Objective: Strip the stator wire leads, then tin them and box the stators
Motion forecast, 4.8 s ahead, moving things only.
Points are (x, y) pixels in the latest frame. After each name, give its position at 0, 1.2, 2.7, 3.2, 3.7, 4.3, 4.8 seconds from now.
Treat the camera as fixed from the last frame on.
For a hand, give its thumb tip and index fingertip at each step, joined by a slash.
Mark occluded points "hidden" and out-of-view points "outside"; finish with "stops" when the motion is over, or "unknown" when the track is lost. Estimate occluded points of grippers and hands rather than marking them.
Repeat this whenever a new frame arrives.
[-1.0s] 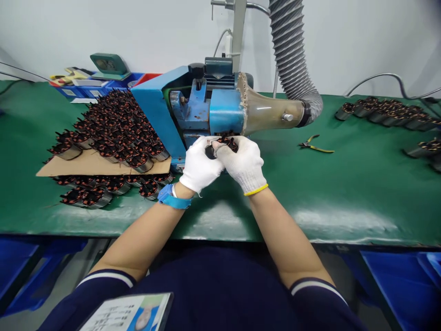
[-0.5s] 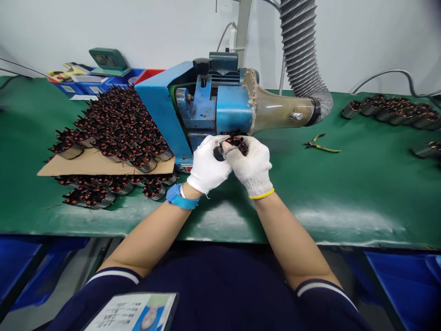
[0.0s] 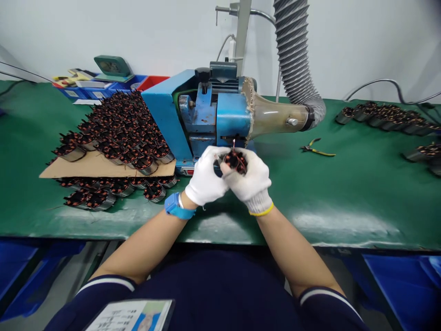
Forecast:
copper-wound stator: (234, 163) (228, 173) (231, 178) (228, 180) (223, 180) (225, 173) (224, 158)
left hand: (231, 171)/(231, 151) (232, 183)/(227, 159) (240, 190)/(230, 168) (238, 189)/(230, 170) unknown
right hand: (222, 164)/(232, 149) (237, 159)/(231, 157) (239, 197)/(242, 172) (250, 185)/(252, 183) (251, 165)/(247, 169) (232, 158)/(229, 156) (231, 141)/(228, 142)

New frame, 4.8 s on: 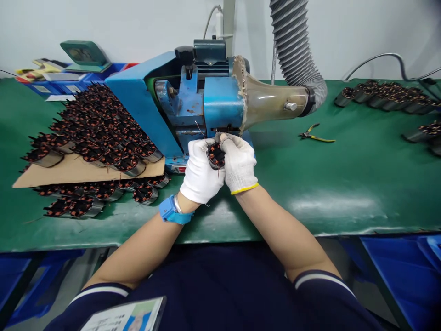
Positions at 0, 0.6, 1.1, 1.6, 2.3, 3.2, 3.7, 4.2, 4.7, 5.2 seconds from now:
copper-wound stator: (216, 155) (207, 157) (202, 176) (215, 169) (215, 155) outside outside outside hidden hidden
copper-wound stator: (87, 208) (87, 208) (87, 208) (87, 208) (87, 208) (87, 208) (87, 208) (112, 223) (217, 231) (223, 159)
left hand: (225, 162)/(214, 142) (227, 166)/(216, 146) (230, 174)/(209, 161) (224, 178)/(219, 152) (223, 163)/(218, 138) (120, 231)/(89, 215) (13, 216)/outside (123, 231)/(114, 225) (212, 258)/(219, 252) (221, 170)/(223, 157)
right hand: (223, 135)/(220, 136) (224, 141)/(222, 141) (254, 141)/(250, 147) (224, 148)/(222, 152) (227, 136)/(226, 136) unknown

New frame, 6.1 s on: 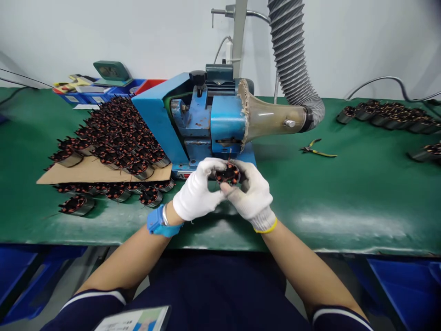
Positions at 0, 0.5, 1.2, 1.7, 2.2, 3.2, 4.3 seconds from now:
copper-wound stator: (227, 175) (219, 183) (224, 187) (223, 188) (221, 183) (227, 163) (225, 179)
left hand: (229, 188)/(226, 162) (233, 195)/(222, 171) (228, 195)/(226, 170) (223, 189)/(223, 170) (222, 186)/(219, 169) (229, 168)/(226, 153) (240, 190)/(225, 161)
right hand: (222, 182)/(230, 159) (219, 212)/(223, 180) (237, 169)/(232, 170) (226, 167)/(223, 167) (223, 161)/(219, 161) (227, 140)/(225, 145) (255, 168)/(248, 165)

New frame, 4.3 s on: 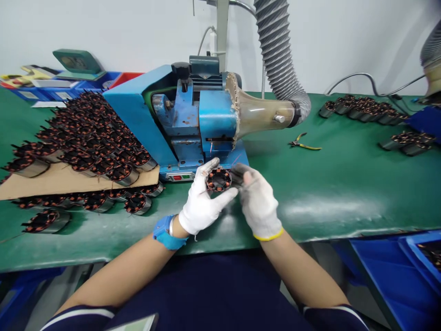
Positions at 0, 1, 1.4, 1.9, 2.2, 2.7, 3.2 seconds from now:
copper-wound stator: (218, 180) (215, 163) (216, 163) (215, 168) (214, 180) (220, 187) (216, 184)
left hand: (235, 191)/(217, 162) (218, 175)/(213, 152) (220, 173)/(213, 153) (220, 179)/(213, 156) (225, 190)/(223, 172) (233, 197)/(225, 168) (225, 186)/(214, 168)
right hand: (249, 167)/(241, 164) (218, 141)/(215, 145) (219, 142)/(217, 145) (223, 148)/(218, 149) (218, 205)/(228, 168) (274, 170)/(266, 171) (239, 156)/(233, 156)

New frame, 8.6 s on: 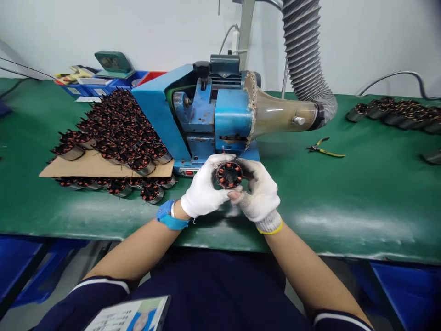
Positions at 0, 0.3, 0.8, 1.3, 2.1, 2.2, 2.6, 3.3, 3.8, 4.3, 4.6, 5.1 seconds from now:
copper-wound stator: (229, 175) (223, 177) (224, 177) (222, 167) (222, 184) (219, 179) (226, 179) (230, 186) (232, 192) (228, 187) (229, 190) (231, 193)
left hand: (243, 193)/(230, 159) (238, 189)/(224, 166) (236, 185)/(222, 159) (230, 175)/(221, 157) (237, 191)/(223, 169) (238, 192)/(224, 170) (227, 200)/(235, 164) (242, 203)/(239, 176) (238, 203)/(237, 179) (238, 199)/(234, 176) (241, 203)/(234, 179) (239, 199)/(234, 178)
right hand: (226, 192)/(235, 163) (243, 175)/(239, 177) (275, 154)/(260, 160) (224, 144)/(220, 147) (231, 176)/(230, 164) (224, 205)/(233, 168) (226, 196)/(235, 167) (262, 174)/(252, 169) (266, 170)/(259, 176) (247, 206)/(249, 178) (269, 181)/(271, 170) (282, 161)/(275, 164)

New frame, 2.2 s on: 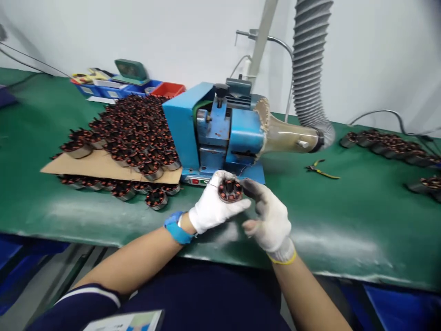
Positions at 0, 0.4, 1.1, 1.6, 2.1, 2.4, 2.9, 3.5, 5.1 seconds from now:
copper-wound stator: (230, 190) (239, 191) (240, 198) (242, 204) (238, 199) (239, 202) (240, 204) (231, 181) (229, 173)
left hand: (249, 204)/(236, 182) (241, 212)/(247, 178) (252, 215)/(249, 189) (247, 215)/(248, 192) (247, 211)/(245, 188) (250, 216)/(245, 192) (247, 211)/(245, 191) (234, 188)/(229, 172) (237, 181)/(227, 161)
right hand: (238, 217)/(246, 181) (237, 208)/(249, 181) (271, 189)/(261, 184) (275, 186)/(267, 191) (255, 219)/(263, 193) (278, 197)/(279, 186) (289, 179)/(283, 181) (235, 162)/(232, 162) (238, 156)/(233, 158)

